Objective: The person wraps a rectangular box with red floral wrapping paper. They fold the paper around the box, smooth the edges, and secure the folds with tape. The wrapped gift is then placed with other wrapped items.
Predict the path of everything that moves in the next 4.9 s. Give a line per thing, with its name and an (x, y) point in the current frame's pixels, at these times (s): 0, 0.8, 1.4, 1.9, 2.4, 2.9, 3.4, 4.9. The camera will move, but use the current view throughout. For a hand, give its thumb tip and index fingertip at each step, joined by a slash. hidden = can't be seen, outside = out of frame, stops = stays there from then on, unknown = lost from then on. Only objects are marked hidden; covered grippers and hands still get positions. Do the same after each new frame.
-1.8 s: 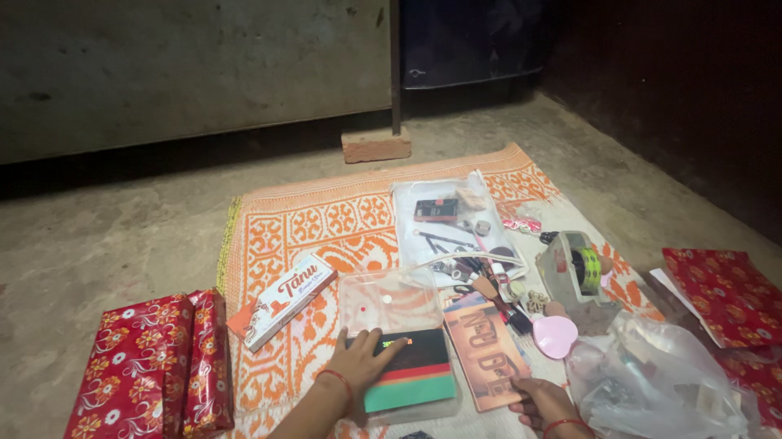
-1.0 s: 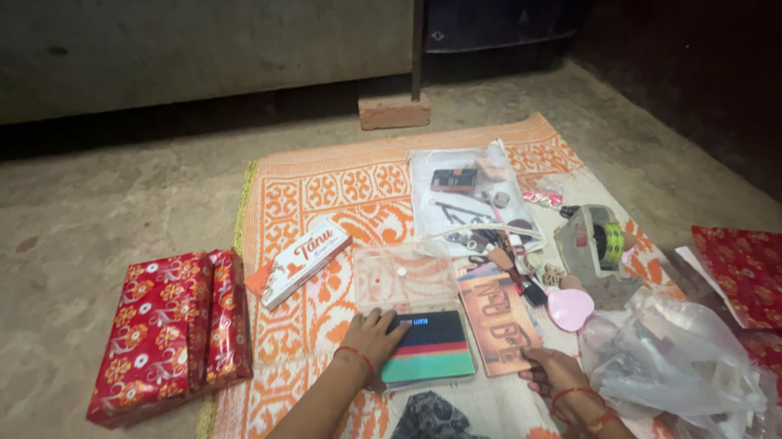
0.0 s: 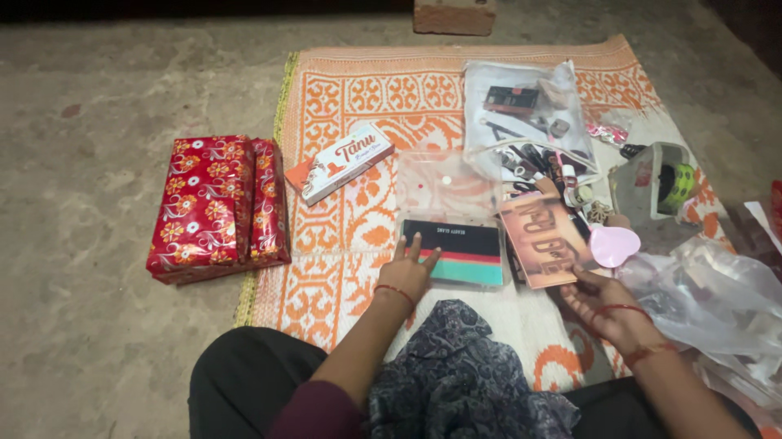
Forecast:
peach NUDE eyeshadow palette: (545, 240) (445, 239) (435, 235) (433, 232) (442, 229) (454, 224) stops
rose gold palette with woman's portrait: hidden hidden hidden hidden hidden (513, 251) hidden (585, 222)
lavender card printed with eyes: (538, 207) (538, 207) (538, 207) (538, 207) (538, 207) (539, 233) (532, 236) (530, 229)
left hand: (427, 286)/(437, 250) (433, 280)/(402, 216) (420, 268)/(398, 227) (430, 277)/(407, 232) (439, 277)/(448, 238) (440, 274)/(436, 247) (447, 306)/(437, 249) (446, 270)/(440, 249)
right hand: (580, 272)/(575, 276) (513, 235)/(500, 240) (486, 242)/(505, 243) (486, 238)/(499, 225) (507, 250)/(514, 237) (557, 255)/(582, 251) (545, 255)/(554, 280) (590, 249)/(597, 248)

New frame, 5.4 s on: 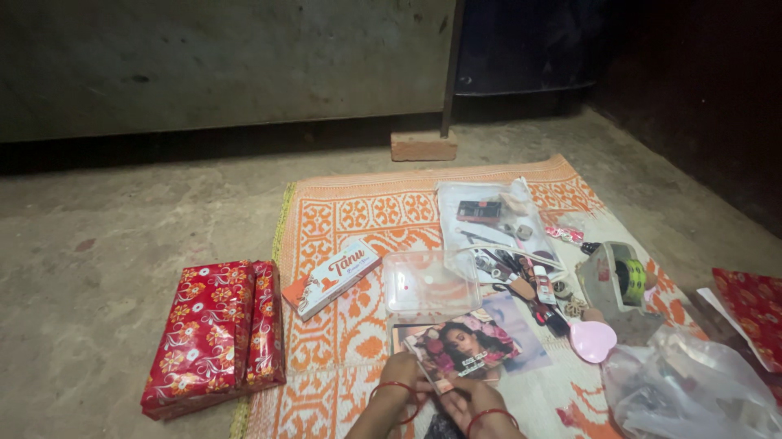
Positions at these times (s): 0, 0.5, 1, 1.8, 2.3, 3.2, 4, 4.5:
rose gold palette with woman's portrait: (463, 349) (439, 345) (440, 346) (439, 346) (439, 338) (439, 321) stops
left hand: (412, 358)/(422, 361) (388, 353)/(383, 340) (418, 393)/(413, 358) (405, 380)/(420, 356) (398, 380)/(416, 347) (411, 344)/(395, 302) (380, 250)/(362, 264) (425, 311)/(413, 297)
right hand: (454, 376)/(454, 373) (465, 375)/(454, 374) (485, 350)/(484, 345) (489, 389)/(480, 357) (486, 376)/(480, 352) (484, 320)/(489, 303) (489, 275)/(478, 280) (487, 291)/(473, 304)

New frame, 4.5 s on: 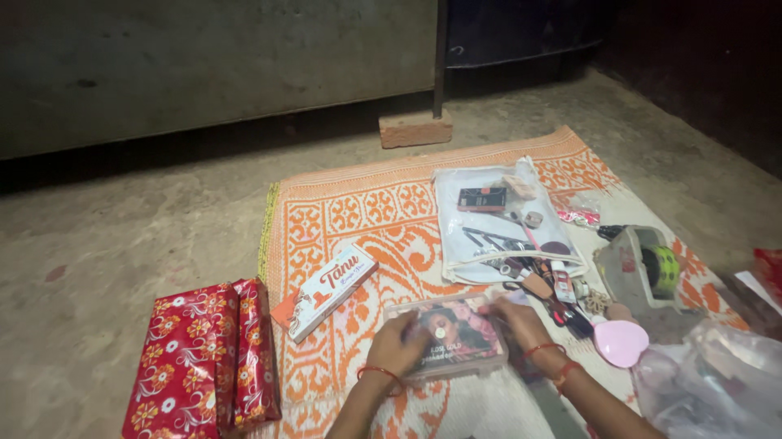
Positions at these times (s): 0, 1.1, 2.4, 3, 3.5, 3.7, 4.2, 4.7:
clear plastic hinged box: (445, 335) (439, 338) (470, 312) hidden hidden hidden hidden hidden
red floral wrapping paper sheet: (769, 280) (769, 280) (769, 280) outside (733, 243) (647, 239) (642, 282) (594, 288)
left hand: (428, 332)/(413, 314) (417, 397)/(415, 354) (555, 339)/(569, 305) (629, 331)/(650, 290) (600, 295)/(627, 257) (609, 274)/(606, 211) (606, 246)/(605, 237) (559, 193)/(543, 198)
right hand: (498, 299)/(482, 312) (487, 379)/(480, 346) outside outside outside outside/(772, 253) outside/(761, 275) (721, 335)/(717, 330)

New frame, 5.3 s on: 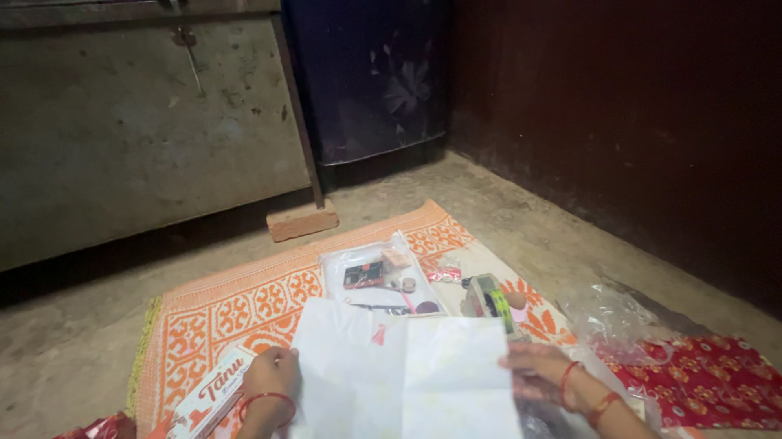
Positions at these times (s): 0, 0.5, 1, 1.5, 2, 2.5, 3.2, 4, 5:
rose gold palette with woman's portrait: hidden hidden (331, 419) (320, 414) (360, 362) (384, 352) (331, 429) (345, 414) (345, 414)
clear plastic hinged box: hidden hidden (334, 419) (324, 416) (362, 367) (385, 353) (332, 429) (346, 414) (346, 414)
red floral wrapping paper sheet: (403, 376) (283, 429) outside outside outside outside (356, 426) (369, 428) (345, 430)
left hand: (293, 350)/(288, 357) outside outside outside outside outside (256, 425)/(243, 424) (327, 410)/(313, 391) (337, 423)/(317, 394)
right hand: (507, 364)/(507, 351) (420, 426)/(422, 433) (373, 423)/(390, 435) (370, 411)/(375, 417) (403, 362)/(410, 363) (425, 394)/(417, 385) outside outside (363, 410)/(357, 381)

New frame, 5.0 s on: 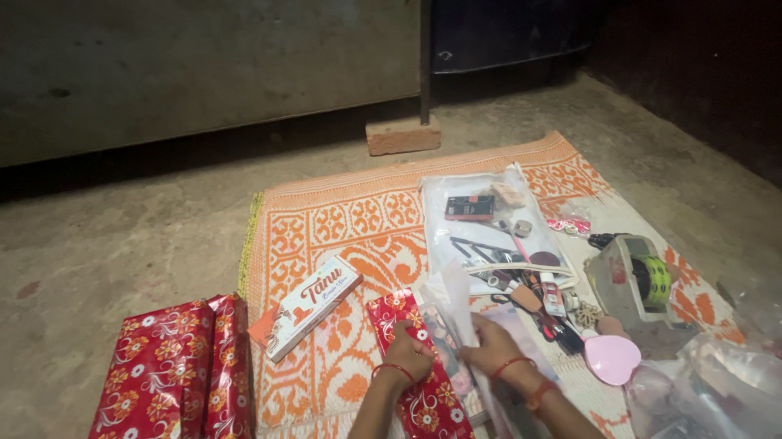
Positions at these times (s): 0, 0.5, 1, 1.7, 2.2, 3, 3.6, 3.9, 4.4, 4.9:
red floral wrapping paper sheet: (437, 366) (435, 362) (431, 362) (441, 386) (426, 384) (433, 400) (433, 395) (430, 387) (422, 378) (425, 378)
left hand: (429, 357)/(408, 323) (430, 361)/(409, 324) (430, 364)/(410, 326) (437, 344)/(421, 344) (433, 394)/(411, 366) outside/(383, 417) outside/(377, 417) outside/(386, 419) outside/(384, 394) outside/(406, 395)
right hand: (460, 352)/(455, 321) (450, 326)/(457, 303) (427, 344)/(442, 299) (425, 345)/(437, 306) (444, 393)/(450, 370) outside/(497, 411) outside/(488, 422) (461, 427)/(461, 413) (451, 402)/(453, 391) (442, 422)/(446, 395)

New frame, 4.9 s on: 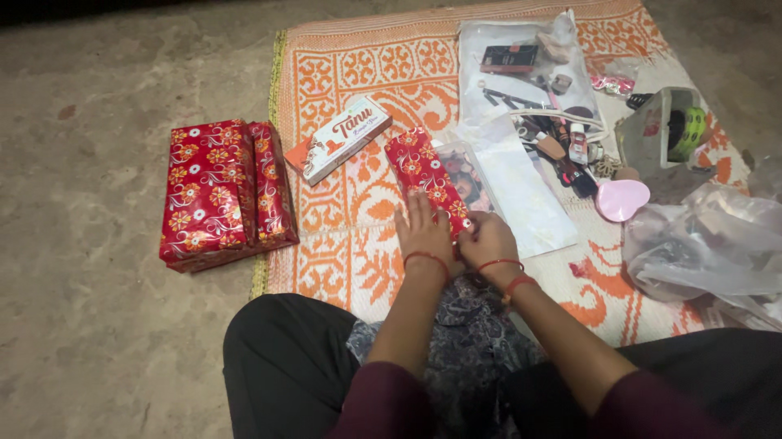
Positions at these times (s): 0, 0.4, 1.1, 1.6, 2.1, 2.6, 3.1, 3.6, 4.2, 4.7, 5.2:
red floral wrapping paper sheet: (455, 198) (455, 195) (456, 198) (458, 198) (460, 198) (462, 196) (464, 193) (472, 205) stops
left hand: (457, 260)/(436, 210) (465, 242)/(440, 208) (454, 234)/(439, 207) (453, 243)/(441, 209) (454, 244)/(444, 208) (474, 250)/(456, 210) (494, 252)/(472, 215) (458, 223)/(465, 204) (453, 189)/(454, 171) (455, 182)/(447, 184) (453, 180)/(450, 185)
right hand: (465, 232)/(470, 215) (460, 236)/(463, 220) (465, 237)/(466, 219) (465, 251)/(464, 223) (478, 264)/(474, 222) (497, 251)/(493, 220) (511, 222)/(508, 208) (513, 202)/(510, 204) (612, 161)/(612, 159) (630, 160)/(654, 154) (604, 152)/(617, 158)

